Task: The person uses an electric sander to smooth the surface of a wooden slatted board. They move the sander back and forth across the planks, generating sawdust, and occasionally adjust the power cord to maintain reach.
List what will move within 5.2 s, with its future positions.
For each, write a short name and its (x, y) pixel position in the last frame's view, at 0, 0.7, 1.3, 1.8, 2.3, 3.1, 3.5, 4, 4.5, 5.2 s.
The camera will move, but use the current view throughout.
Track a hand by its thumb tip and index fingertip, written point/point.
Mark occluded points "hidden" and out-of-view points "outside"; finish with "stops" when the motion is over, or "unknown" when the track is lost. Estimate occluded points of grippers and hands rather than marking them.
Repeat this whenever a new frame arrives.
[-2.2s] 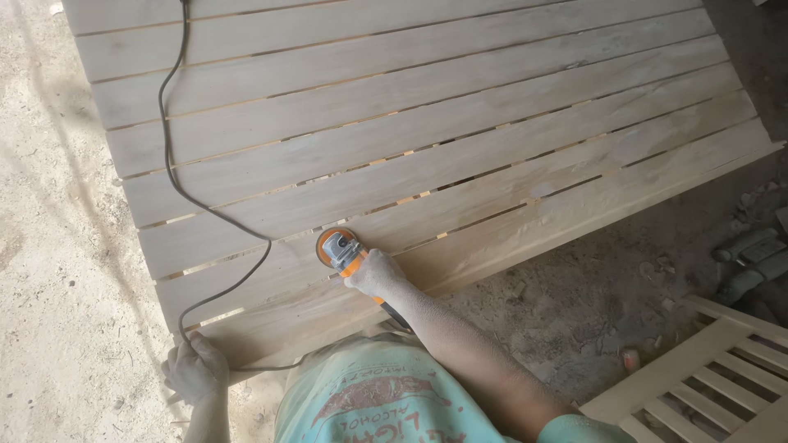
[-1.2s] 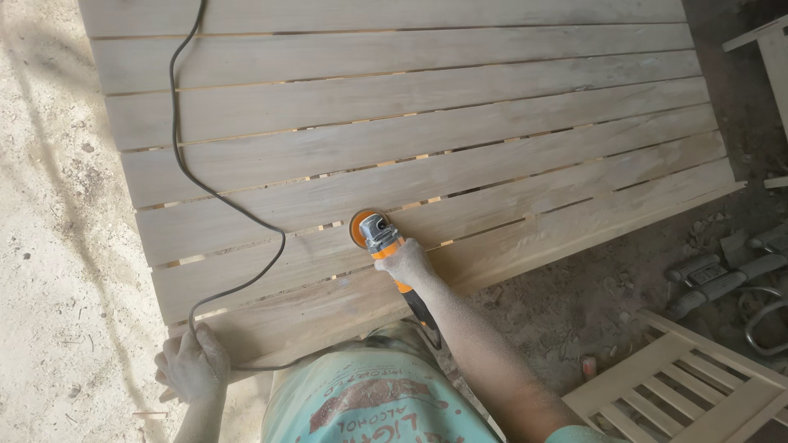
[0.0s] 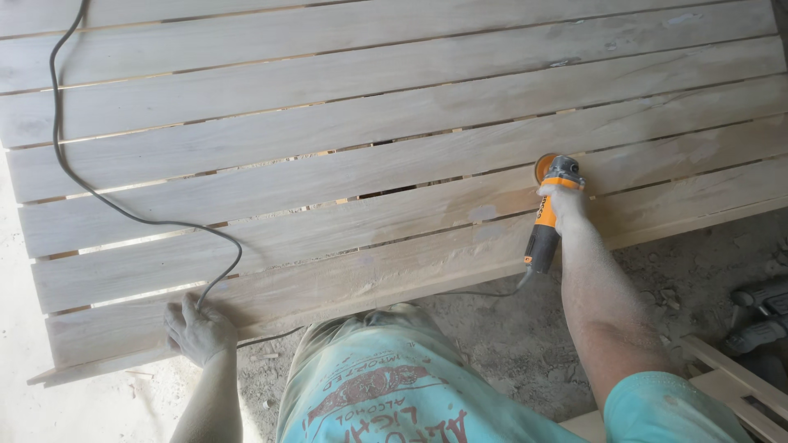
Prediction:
orange and black electric sander: (553, 206) (374, 245) (538, 236) (425, 261) (453, 269) (419, 272) (470, 256) (505, 257) (375, 267) (432, 262)
black power cord: (234, 241) (240, 237) (249, 239) (255, 240) (252, 252) (250, 250) (252, 250) (256, 253) (244, 258) (237, 265)
left hand: (202, 303)/(191, 296) (205, 299)/(198, 291) (214, 300)/(206, 293) (220, 300)/(213, 293) (218, 310)/(212, 304) (213, 308)/(206, 302) (217, 310)/(211, 304) (222, 313)/(214, 302) (214, 319)/(206, 310) (207, 321)/(203, 315)
right hand: (538, 191)/(546, 186) (367, 262)/(384, 249) (523, 225)/(531, 223) (411, 272)/(424, 267) (436, 269)/(444, 262) (406, 283)/(421, 272) (453, 261)/(466, 252) (488, 254)/(499, 250) (365, 281)/(380, 267) (416, 263)/(425, 252)

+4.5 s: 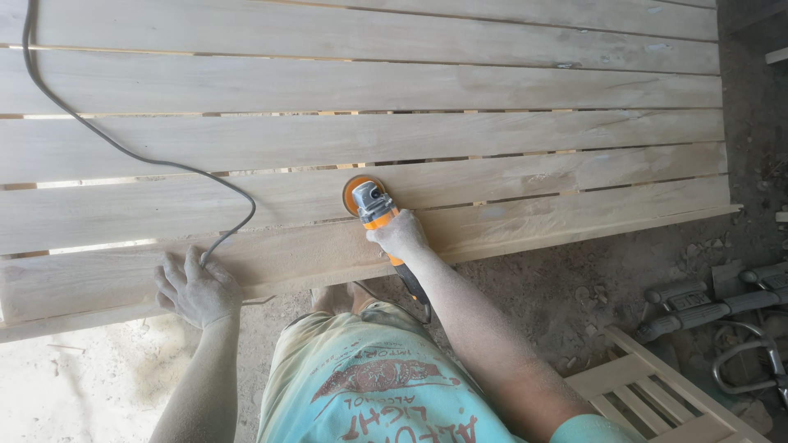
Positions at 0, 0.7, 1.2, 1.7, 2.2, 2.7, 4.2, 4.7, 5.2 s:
orange and black electric sander: (384, 226) (438, 229) (430, 229) (564, 215) (613, 238) (503, 217) (587, 205) (507, 205) (610, 216)
black power cord: (250, 199) (245, 204) (267, 200) (290, 191) (312, 200) (349, 182) (511, 303) stops
left hand: (207, 263)/(196, 253) (202, 263)/(195, 257) (219, 256)/(218, 255) (301, 223)/(287, 222) (317, 230)/(293, 221) (347, 218)/(326, 207) (591, 262)/(570, 236) (537, 260)/(492, 224) (641, 265)/(592, 232)
right hand: (373, 240)/(388, 228) (422, 228)/(431, 218) (420, 240)/(432, 231) (552, 212)/(558, 208) (602, 226)/(607, 219) (500, 223)/(510, 218) (572, 206)/(572, 202) (506, 211)/(492, 210) (601, 225)/(593, 222)

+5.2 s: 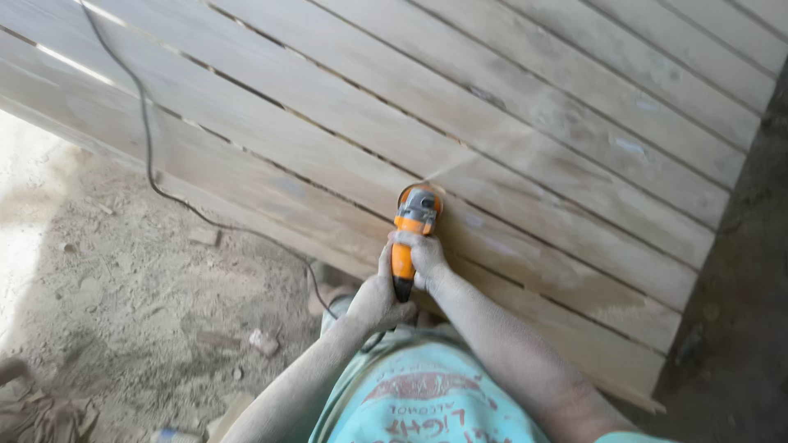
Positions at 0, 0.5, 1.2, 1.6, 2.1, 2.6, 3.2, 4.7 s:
orange and black electric sander: (411, 234) (432, 234) (244, 172) (391, 197) (477, 203) (255, 136) (399, 178) (359, 200)
left hand: (406, 303)/(381, 239) (431, 305)/(405, 247) (270, 243)/(216, 195) (394, 260)/(358, 207) (466, 269)/(449, 209) (278, 213)/(224, 153) (402, 251)/(371, 190) (337, 272)/(331, 204)
right hand: (394, 237)/(396, 233) (415, 241)/(416, 238) (227, 188)/(237, 184) (373, 201)/(375, 197) (462, 202)/(461, 204) (236, 145)/(245, 141) (381, 180)/(386, 177) (352, 200)/(354, 205)

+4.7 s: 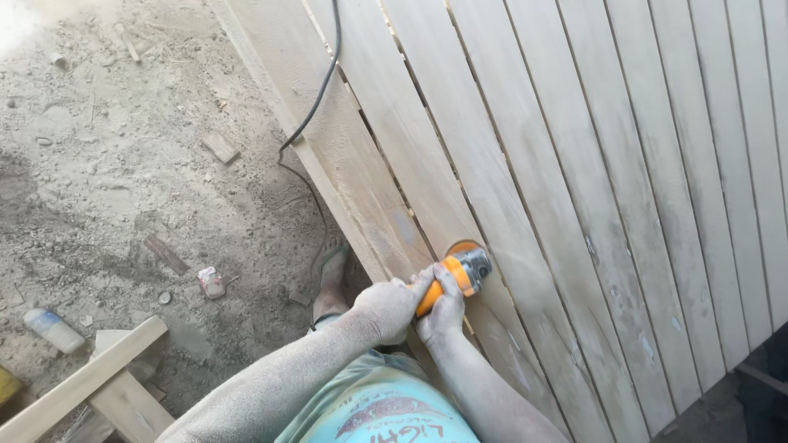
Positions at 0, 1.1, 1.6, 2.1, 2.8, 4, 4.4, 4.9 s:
orange and black electric sander: (449, 276) (454, 257) (543, 393) (446, 256) (391, 201) (446, 210) (489, 313) (508, 345)
left hand: (398, 324)/(427, 265) (421, 314)/(431, 242) (499, 427)/(529, 377) (410, 314)/(420, 244) (356, 274)/(356, 194) (403, 273)/(420, 196) (448, 368)/(466, 303) (466, 393)/(486, 335)
right hand: (437, 269)/(433, 270) (438, 243)/(438, 240) (534, 376)/(526, 372) (427, 245)/(428, 241) (368, 195)/(370, 191) (432, 200)/(430, 198) (475, 303)/(469, 301) (495, 334)/(488, 330)

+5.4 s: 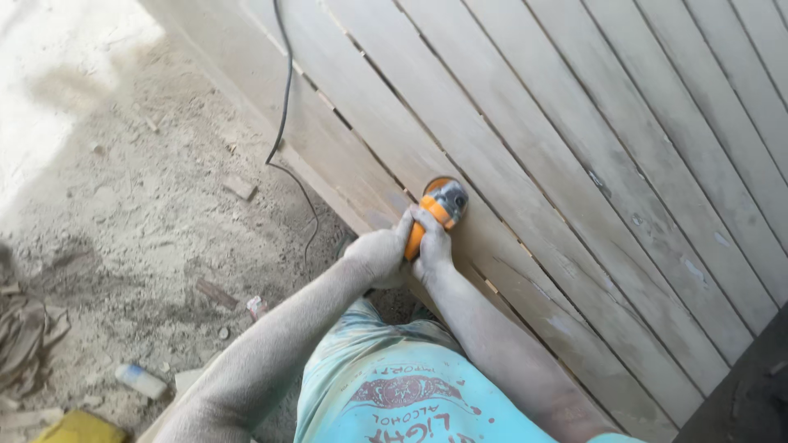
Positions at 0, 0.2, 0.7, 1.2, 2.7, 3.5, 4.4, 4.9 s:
orange and black electric sander: (431, 214) (445, 238) (450, 244) (365, 208) (346, 115) (498, 314) (493, 333) (540, 384)
left hand: (398, 266)/(403, 207) (398, 291)/(423, 230) (396, 286)/(425, 237) (334, 260)/(335, 198) (303, 175)/(315, 103) (448, 335)/(481, 294) (463, 387)/(469, 325) (516, 431)/(528, 375)
right hand: (419, 207)/(415, 210) (431, 236)/(427, 236) (439, 240)/(432, 240) (348, 204)/(351, 201) (327, 107)/(333, 116) (489, 302)/(477, 298) (484, 330)/(478, 328) (528, 376)/(521, 372)

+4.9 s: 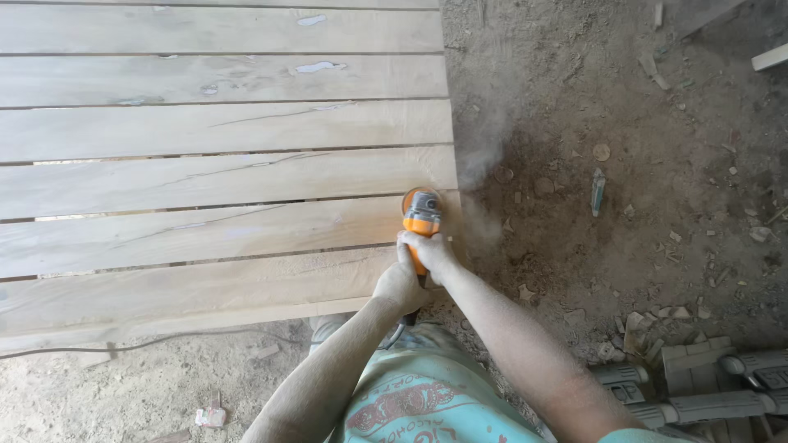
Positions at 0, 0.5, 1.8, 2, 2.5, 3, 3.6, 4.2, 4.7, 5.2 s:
orange and black electric sander: (420, 230) (455, 231) (385, 249) (422, 229) (474, 197) (608, 124) (491, 105) (469, 124) (463, 160) (431, 163)
black power cord: (148, 343) (148, 343) (148, 343) (148, 343) (148, 343) (328, 288) (368, 296) (368, 323) (368, 327) (352, 359)
left hand: (428, 290)/(395, 236) (449, 293)/(425, 236) (410, 308)/(364, 271) (441, 299)/(402, 254) (482, 295)/(445, 239) (405, 301)/(389, 300) (455, 293)/(439, 298) (447, 301)/(435, 313) (444, 313)/(431, 328) (422, 341)/(400, 361)
right hand: (404, 234)/(407, 235) (440, 235)/(442, 233) (375, 261)/(382, 259) (411, 242)/(417, 242) (470, 182)/(468, 177) (596, 146)/(587, 129) (496, 130)/(492, 115) (468, 142)/(463, 122) (475, 174)/(464, 157) (439, 175)/(434, 178)

